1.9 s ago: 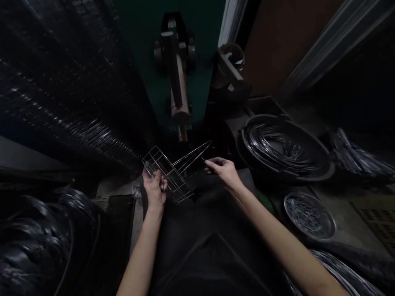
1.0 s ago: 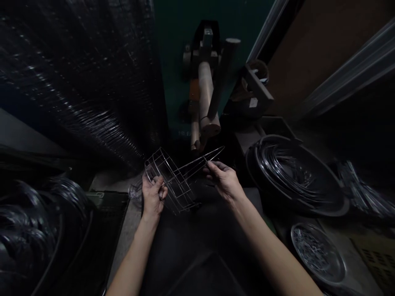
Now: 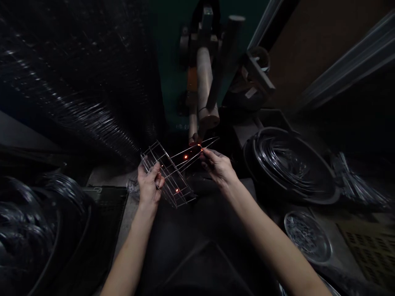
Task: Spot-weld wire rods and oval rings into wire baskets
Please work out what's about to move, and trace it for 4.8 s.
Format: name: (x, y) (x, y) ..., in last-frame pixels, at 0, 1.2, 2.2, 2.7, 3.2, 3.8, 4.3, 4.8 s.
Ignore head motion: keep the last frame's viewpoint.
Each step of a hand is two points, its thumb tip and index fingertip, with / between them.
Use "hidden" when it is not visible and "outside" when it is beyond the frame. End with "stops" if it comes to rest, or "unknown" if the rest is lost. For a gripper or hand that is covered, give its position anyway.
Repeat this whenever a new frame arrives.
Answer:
wire basket with arched handle: (168, 173) (189, 187) (178, 184) (170, 179) (167, 175) stops
small metal piece: hidden hidden hidden hidden (241, 188) (204, 152) (202, 149) (203, 148)
left hand: (161, 164)/(148, 158) (159, 194)/(178, 193) (178, 196)/(166, 181) (169, 193)/(157, 175) (167, 191)/(153, 171) (165, 186)/(152, 167) (163, 182)/(153, 169) (163, 179)/(154, 167)
right hand: (201, 149)/(205, 151) (198, 193)/(195, 193) (298, 237)/(295, 238) (317, 238)/(306, 238) (241, 185)/(242, 186) (205, 153)/(206, 155) (203, 151)/(206, 153) (203, 149)/(206, 152)

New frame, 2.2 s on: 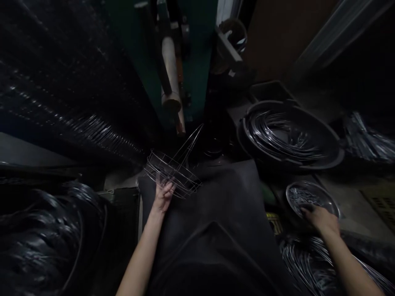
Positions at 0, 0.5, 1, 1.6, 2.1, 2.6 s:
wire basket with arched handle: (172, 173) (164, 170) (160, 166) (156, 162) stops
small metal piece: hidden hidden (229, 167) (183, 138) (182, 136) (184, 135)
left hand: (172, 183)/(162, 172) (164, 182)/(153, 168) (161, 180)/(148, 165) (159, 176)/(147, 162) (156, 173)/(148, 163) (154, 170)/(148, 162)
right hand: (303, 205)/(299, 207) (318, 203)/(307, 205) (227, 163)/(231, 164) (182, 139)/(187, 141) (182, 137)/(188, 140) (184, 136)/(188, 138)

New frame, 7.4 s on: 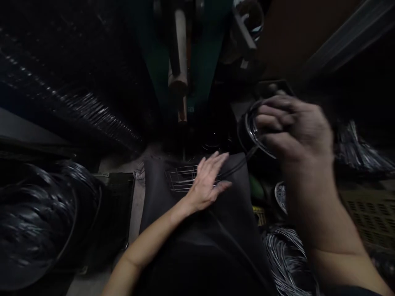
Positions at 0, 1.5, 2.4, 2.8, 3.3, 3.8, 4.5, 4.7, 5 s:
round wire basket: (191, 178) (191, 164) (190, 147) (189, 143) (184, 139) (182, 136) (182, 137) (185, 137) (181, 139)
pair of U-shaped handle wires: hidden (194, 137) (193, 123) (188, 122) (183, 125) (180, 125) (187, 127) (187, 127) (188, 123)
left hand: (225, 182)/(224, 161) (186, 176)/(172, 149) (184, 155)/(168, 128) (183, 152)/(165, 123) (181, 147)/(160, 116) (179, 144)/(158, 112) (178, 142)/(156, 109) (179, 142)/(157, 108) (173, 145)/(150, 113)

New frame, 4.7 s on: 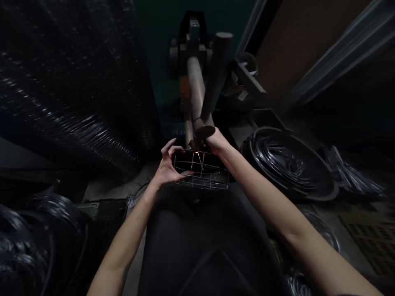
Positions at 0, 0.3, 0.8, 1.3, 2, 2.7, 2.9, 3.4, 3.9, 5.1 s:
round wire basket: (201, 169) (198, 171) (193, 171) (193, 170) (199, 191) (210, 226) (208, 222) (207, 216) (210, 211) (205, 169)
pair of U-shaped handle wires: (201, 157) (202, 153) (193, 154) (193, 153) (210, 153) (212, 177) (208, 172) (213, 174) (210, 170) (207, 147)
left hand: (195, 175)/(175, 140) (188, 177)/(167, 145) (183, 176)/(161, 143) (182, 175)/(158, 141) (189, 202)/(195, 188) (222, 209)/(228, 195) (222, 183)/(226, 178) (196, 236)/(197, 206) (201, 222)/(190, 198) (197, 176)/(180, 149)
right hand: (195, 129)/(201, 131) (205, 127)/(206, 133) (192, 130)/(198, 131) (191, 128)/(195, 129) (211, 129)/(213, 134) (214, 161)/(209, 153) (220, 180)/(214, 176) (211, 200)/(208, 199) (199, 186)/(203, 182) (198, 140)/(203, 135)

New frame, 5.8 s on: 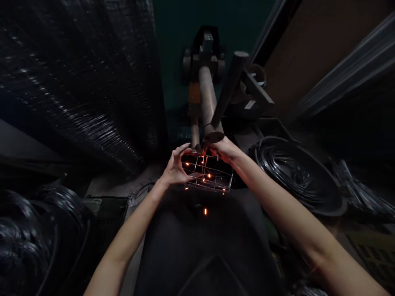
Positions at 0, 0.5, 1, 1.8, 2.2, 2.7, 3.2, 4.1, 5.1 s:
round wire basket: (207, 173) (202, 172) (201, 171) (203, 180) (218, 187) (234, 242) (226, 279) (219, 275) (222, 274)
pair of U-shaped handle wires: (210, 153) (202, 154) (200, 155) (212, 152) (220, 170) (234, 180) (210, 174) (200, 155) (202, 153)
left hand: (200, 176)/(186, 145) (194, 175)/(176, 144) (191, 175)/(171, 142) (187, 188)/(184, 159) (203, 194)/(206, 182) (225, 186)/(217, 184) (200, 181)/(202, 175) (191, 159)/(192, 154) (191, 158)/(191, 156)
right hand: (201, 139)/(209, 138) (202, 131)/(208, 136) (197, 132)/(203, 135) (211, 123)/(218, 127) (197, 202)/(195, 203) (260, 191)/(249, 177) (229, 180)/(216, 167) (219, 161)/(209, 156) (215, 157)/(212, 155)

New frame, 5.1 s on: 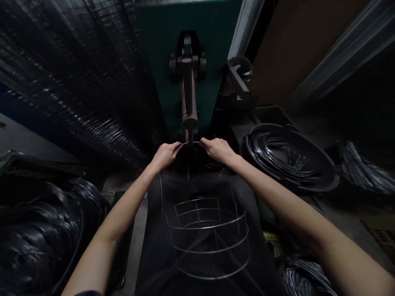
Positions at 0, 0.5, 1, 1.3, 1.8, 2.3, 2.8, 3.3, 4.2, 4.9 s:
round wire basket: (209, 236) (205, 237) (217, 232) (204, 209) (189, 181) (179, 180) (169, 170) (166, 165) (168, 168) (164, 166)
pair of U-shaped handle wires: (192, 142) (189, 145) (202, 150) (224, 140) (222, 154) (204, 164) (196, 155) (190, 151) (191, 150) (184, 150)
small metal piece: hidden hidden hidden hidden hidden hidden (201, 156) (192, 150) (196, 147) hidden
left hand: (182, 147)/(183, 146) (180, 148)/(181, 148) (164, 160)/(170, 156) (175, 188)/(182, 196) (167, 171)/(174, 175) (167, 175)/(167, 173) (159, 171)/(159, 167) (157, 167)/(158, 165) (158, 162)/(157, 161) (156, 162)/(154, 161)
right hand: (202, 145)/(201, 144) (198, 145)/(198, 145) (220, 158)/(218, 161) (245, 158)/(237, 155) (301, 214)/(323, 233) (288, 210)/(296, 216) (202, 156)/(204, 159) (191, 151)/(196, 153) (196, 148)/(199, 150) (183, 158)/(183, 160)

